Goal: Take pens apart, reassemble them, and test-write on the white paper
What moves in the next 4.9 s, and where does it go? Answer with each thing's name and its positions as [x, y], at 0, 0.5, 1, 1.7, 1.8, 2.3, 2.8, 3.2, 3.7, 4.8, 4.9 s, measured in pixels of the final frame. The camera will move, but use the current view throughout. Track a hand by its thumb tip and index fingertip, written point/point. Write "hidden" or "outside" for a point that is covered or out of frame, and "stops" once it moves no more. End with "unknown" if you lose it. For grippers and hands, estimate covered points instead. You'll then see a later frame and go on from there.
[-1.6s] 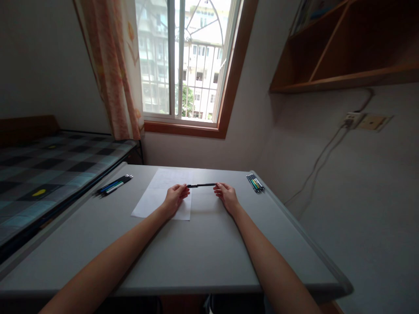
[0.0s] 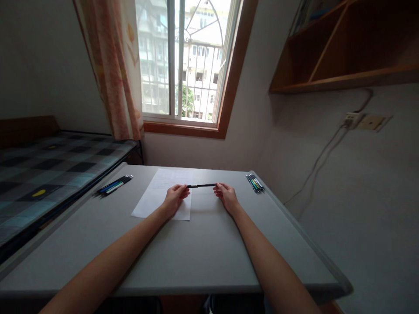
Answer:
left hand: [187, 186]/[185, 189] [187, 185]/[185, 189] [188, 186]/[185, 189] [195, 192]/[192, 196] [195, 192]/[192, 197] [195, 192]/[193, 197] [193, 189]/[192, 195] [191, 187]/[191, 193] [191, 188]/[191, 189] stops

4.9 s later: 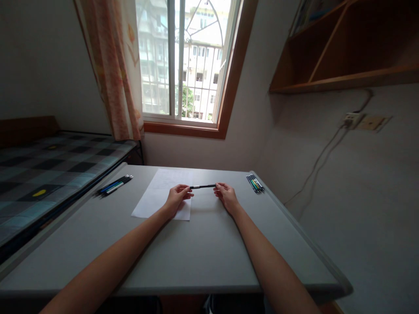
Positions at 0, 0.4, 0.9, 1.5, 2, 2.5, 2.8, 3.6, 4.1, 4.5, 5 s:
right hand: [216, 185]/[217, 185] [217, 184]/[217, 185] [217, 184]/[217, 186] [218, 183]/[218, 187] [220, 182]/[220, 186] [219, 183]/[218, 184] [219, 184]/[218, 184] [219, 182]/[219, 187] [218, 183]/[218, 191] [218, 182]/[221, 196] [219, 182]/[220, 195]

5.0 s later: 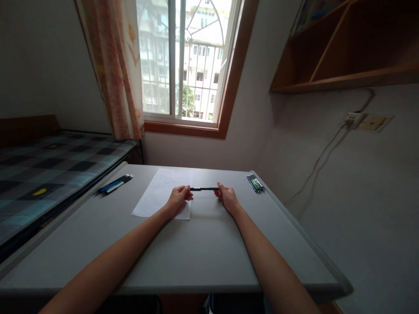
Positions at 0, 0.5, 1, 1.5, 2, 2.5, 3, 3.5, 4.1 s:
right hand: [219, 182]/[220, 195] [218, 183]/[219, 193] [218, 182]/[218, 192] [217, 183]/[216, 189] stops

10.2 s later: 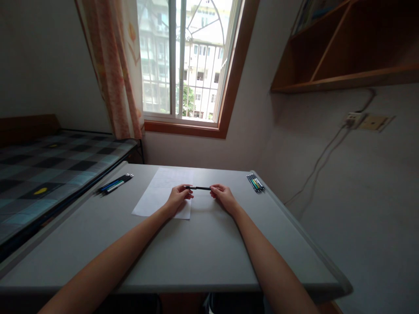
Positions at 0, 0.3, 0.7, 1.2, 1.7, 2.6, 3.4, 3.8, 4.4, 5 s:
left hand: [191, 191]/[193, 187] [192, 190]/[193, 187] [193, 188]/[192, 190] [189, 183]/[191, 190] [188, 184]/[190, 190] [188, 184]/[190, 189] [189, 185]/[189, 190] [189, 185]/[189, 189] [184, 182]/[189, 189] [186, 186]/[189, 185]

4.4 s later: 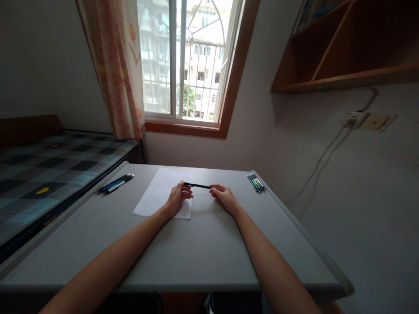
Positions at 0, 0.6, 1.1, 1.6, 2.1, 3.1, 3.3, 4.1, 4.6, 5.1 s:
left hand: [184, 182]/[189, 188] [186, 186]/[190, 184] [187, 184]/[187, 180] [185, 183]/[185, 181] [186, 183]/[185, 184] [188, 184]/[186, 186] [188, 184]/[187, 186] [188, 183]/[189, 183] [188, 183]/[190, 186] [189, 184]/[190, 187]
right hand: [212, 189]/[209, 187] [215, 185]/[213, 184] [214, 185]/[214, 185] [213, 187]/[213, 185] [215, 184]/[215, 185] [219, 180]/[217, 189] [219, 180]/[217, 189] [217, 181]/[216, 194] stops

